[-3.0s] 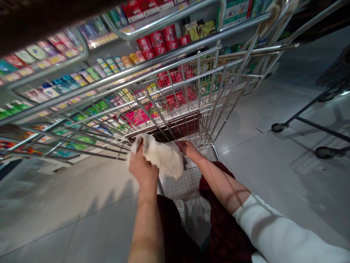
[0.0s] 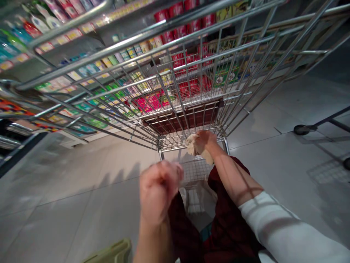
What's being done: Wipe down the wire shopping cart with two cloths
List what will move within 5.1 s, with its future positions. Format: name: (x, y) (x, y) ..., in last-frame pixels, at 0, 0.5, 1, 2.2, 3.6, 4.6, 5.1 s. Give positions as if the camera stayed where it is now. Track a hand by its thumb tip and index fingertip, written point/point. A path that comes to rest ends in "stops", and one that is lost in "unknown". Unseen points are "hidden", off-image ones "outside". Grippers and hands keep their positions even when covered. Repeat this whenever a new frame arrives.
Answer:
cream polka-dot cloth: (194, 145) (194, 146) (194, 143) (194, 132) (187, 136) (177, 137) (172, 134)
left hand: (168, 160)/(171, 172) (152, 149)/(144, 149) (146, 139)/(148, 141) (155, 132)/(151, 129) (185, 150)/(184, 146) (165, 131)/(175, 130) (156, 130)/(163, 127)
right hand: (195, 139)/(197, 139) (195, 135)/(196, 136) (197, 130)/(197, 129) (199, 123)/(199, 121) unknown

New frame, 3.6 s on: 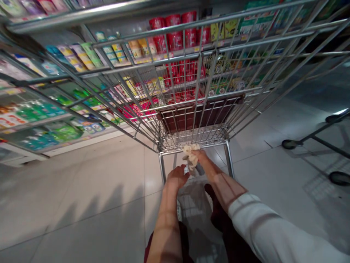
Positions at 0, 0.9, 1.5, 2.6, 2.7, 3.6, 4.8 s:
cream polka-dot cloth: (190, 155) (182, 158) (178, 155) (165, 163) (176, 163) (185, 154) (176, 143)
grey cloth: hidden hidden hidden (196, 161) (191, 161) (194, 155) (188, 149)
left hand: (189, 173)/(187, 167) (167, 151)/(179, 149) (156, 151)/(164, 146) (158, 156)/(156, 157) (171, 153)/(170, 154) (182, 145)/(182, 143) (185, 145)/(178, 141)

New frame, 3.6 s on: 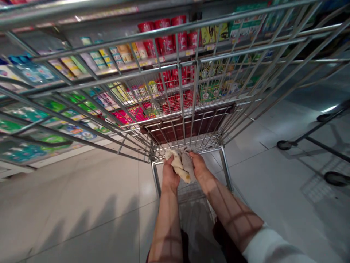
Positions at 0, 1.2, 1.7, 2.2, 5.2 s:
cream polka-dot cloth: (178, 165) (167, 154) (165, 161) (157, 159) (192, 154)
grey cloth: (188, 164) (181, 160) (176, 156) (171, 163) (206, 149)
left hand: (174, 155)/(174, 152) (176, 156)/(170, 151) (171, 162)/(168, 157) (160, 158)/(158, 153) (196, 151)/(193, 146)
right hand: (188, 152)/(188, 151) (179, 153)/(181, 149) (174, 158)/(177, 152) (170, 156)/(174, 152) (206, 146)/(206, 143)

